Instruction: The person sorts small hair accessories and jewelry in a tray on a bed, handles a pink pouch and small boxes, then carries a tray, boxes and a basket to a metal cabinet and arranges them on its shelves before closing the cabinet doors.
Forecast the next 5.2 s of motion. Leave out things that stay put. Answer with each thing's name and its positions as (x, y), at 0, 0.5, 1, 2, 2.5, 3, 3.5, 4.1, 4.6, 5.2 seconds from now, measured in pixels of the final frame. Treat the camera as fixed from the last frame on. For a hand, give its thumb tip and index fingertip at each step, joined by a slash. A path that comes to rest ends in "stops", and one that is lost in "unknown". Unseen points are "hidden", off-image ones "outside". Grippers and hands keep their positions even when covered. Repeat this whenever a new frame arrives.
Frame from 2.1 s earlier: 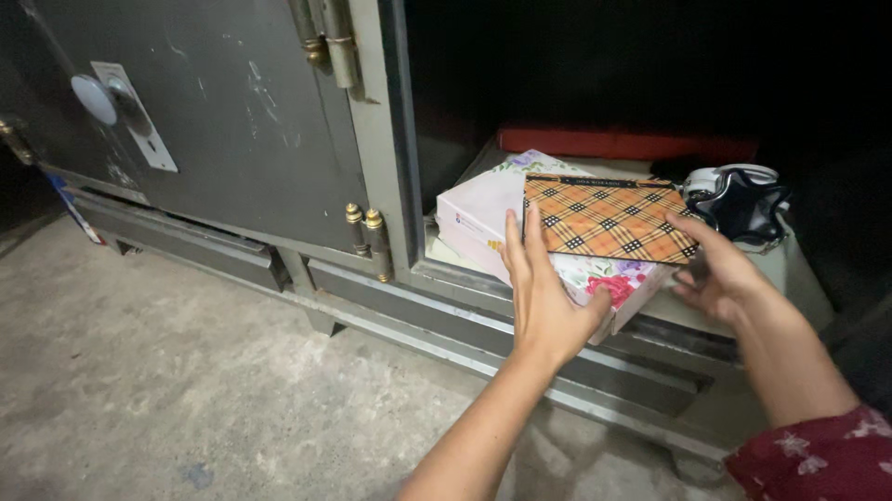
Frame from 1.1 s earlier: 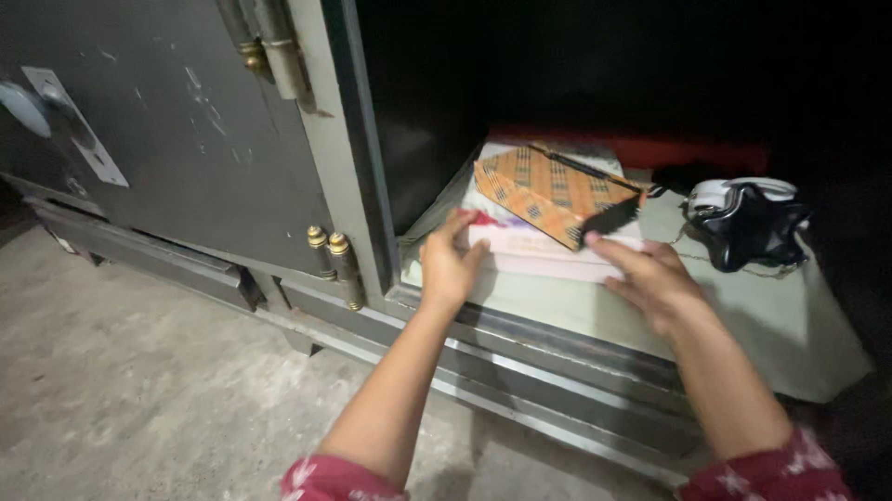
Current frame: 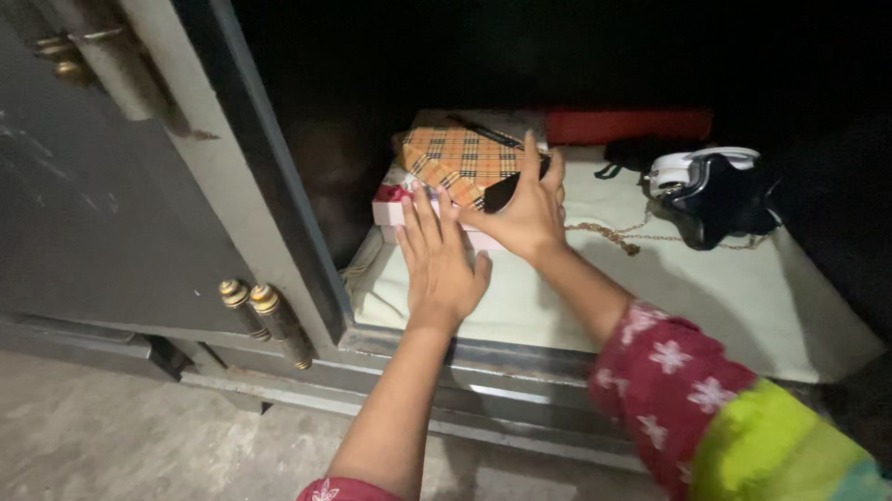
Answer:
pink floral box: (453, 181) (472, 174) (470, 178) hidden hidden hidden hidden hidden hidden hidden
orange plaid clutch: (471, 163) (600, 150) (596, 173) hidden hidden hidden hidden hidden hidden hidden
right hand: (447, 212)/(538, 120) (571, 170)/(667, 135) (550, 209)/(637, 164) unknown

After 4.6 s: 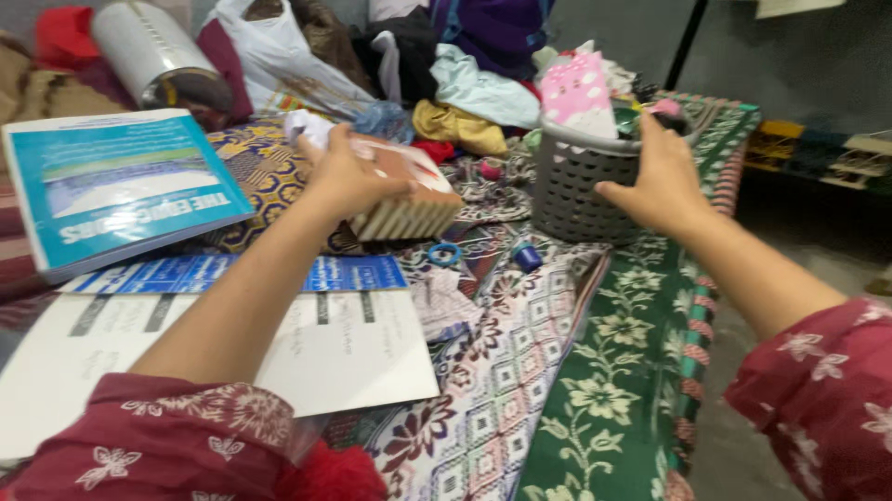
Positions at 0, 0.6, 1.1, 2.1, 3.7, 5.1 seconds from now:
gray plastic basket of accessories: (602, 178) (606, 174) (648, 171) (817, 293) hidden hidden
left hand: (410, 186)/(341, 118) (475, 198)/(432, 119) (560, 213)/(523, 132) (737, 223)/(729, 162) unknown
right hand: (594, 187)/(645, 100) (608, 173)/(664, 133) (690, 163)/(737, 156) outside unknown

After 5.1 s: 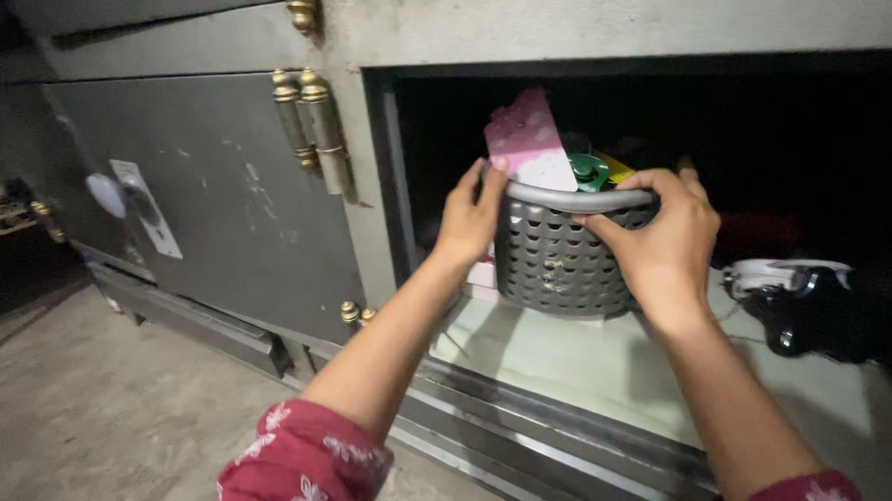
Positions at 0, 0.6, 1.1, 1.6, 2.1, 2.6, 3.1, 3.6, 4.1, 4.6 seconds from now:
left hand: (511, 158)/(494, 153) outside/(337, 437) outside outside outside outside outside outside outside outside

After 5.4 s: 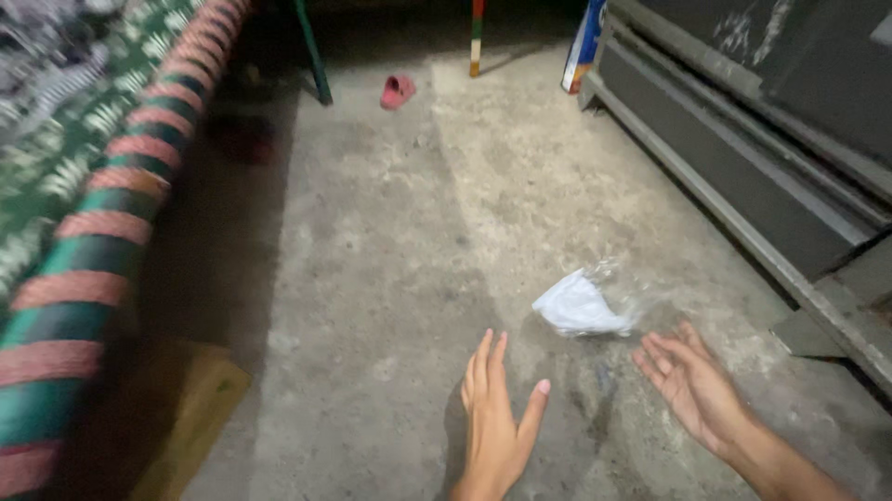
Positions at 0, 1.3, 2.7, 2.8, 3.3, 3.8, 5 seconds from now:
right hand: (657, 337)/(674, 329) (140, 89)/(161, 69) outside outside outside outside unknown

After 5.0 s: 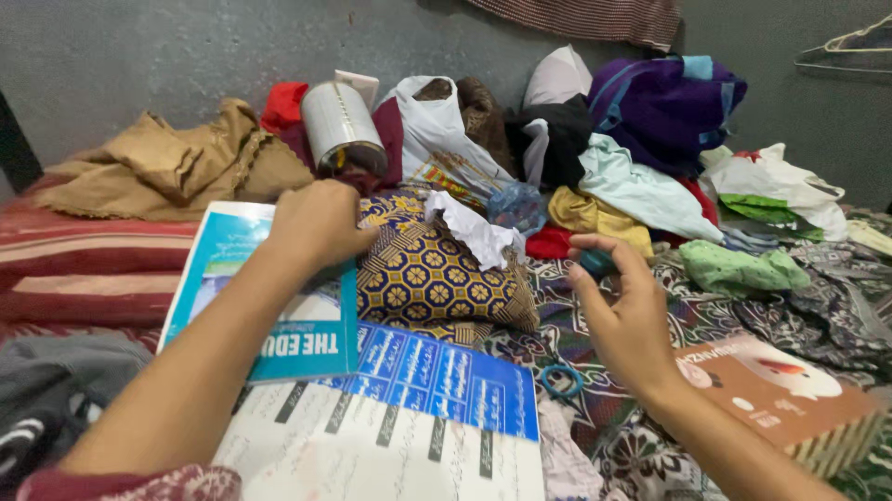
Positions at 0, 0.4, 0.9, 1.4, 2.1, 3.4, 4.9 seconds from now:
small dark blue bottle: (595, 260) hidden hidden hidden hidden (373, 180) hidden
turquoise book: (265, 295) (284, 303) (271, 284) stops
white tin can with lid: (341, 132) (341, 132) (337, 124) (353, 126) (423, 181) (301, 105) (258, 122)
black and yellow toy car: hidden (317, 195) (317, 195) (317, 195) (296, 190) (261, 127) (241, 131)
small pink box of press-on nails: (358, 85) (358, 85) (358, 85) (358, 85) (358, 85) hidden (358, 148)
left hand: (377, 229)/(349, 215) (318, 186)/(285, 146) (294, 170)/(267, 147) (306, 188)/(265, 155) (306, 201)/(254, 195) (330, 148)/(261, 114) (280, 147)/(205, 130)
right hand: (573, 266)/(577, 237) (443, 111)/(453, 90) (306, 95)/(374, 148) (326, 147)/(366, 138) (402, 231)/(458, 184) (330, 167)/(372, 94) (341, 128)/(381, 137)

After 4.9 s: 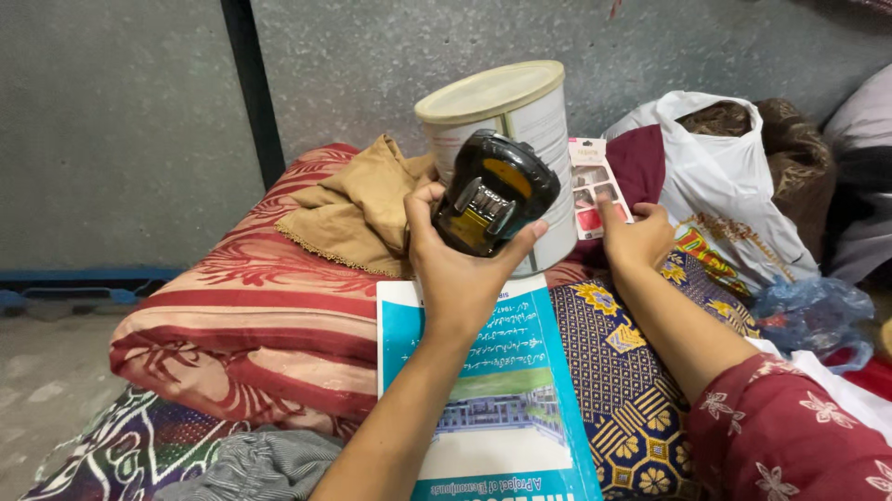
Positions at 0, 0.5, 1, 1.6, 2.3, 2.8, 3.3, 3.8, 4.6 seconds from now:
small dark blue bottle: hidden (723, 272) outside hidden hidden outside hidden hidden hidden
white tin can with lid: (502, 167) (482, 169) (515, 166) hidden hidden outside hidden hidden hidden
black and yellow toy car: (493, 193) (458, 197) (463, 203) hidden hidden outside hidden hidden hidden
small pink box of press-on nails: (596, 191) (690, 200) outside hidden hidden outside hidden hidden hidden
left hand: (540, 227)/(453, 190) (525, 206)/(431, 175) (534, 220)/(476, 177) unknown
right hand: (592, 173)/(639, 188) (726, 208)/(715, 230) outside unknown

